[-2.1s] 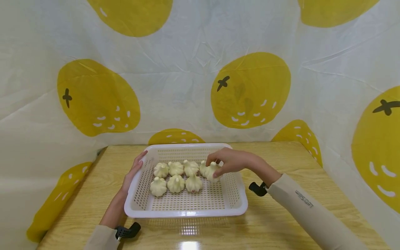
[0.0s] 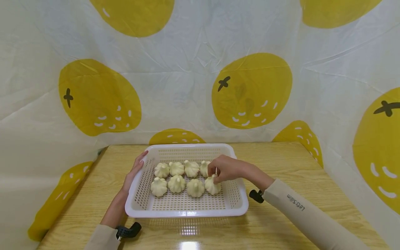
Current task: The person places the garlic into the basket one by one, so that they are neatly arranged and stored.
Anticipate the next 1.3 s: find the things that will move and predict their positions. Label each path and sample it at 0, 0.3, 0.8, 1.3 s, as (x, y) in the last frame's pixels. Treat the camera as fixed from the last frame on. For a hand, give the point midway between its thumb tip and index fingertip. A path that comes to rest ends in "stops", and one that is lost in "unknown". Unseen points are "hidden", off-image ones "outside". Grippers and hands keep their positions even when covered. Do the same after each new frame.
right hand: (216, 181) (217, 178) (225, 167) (243, 160)

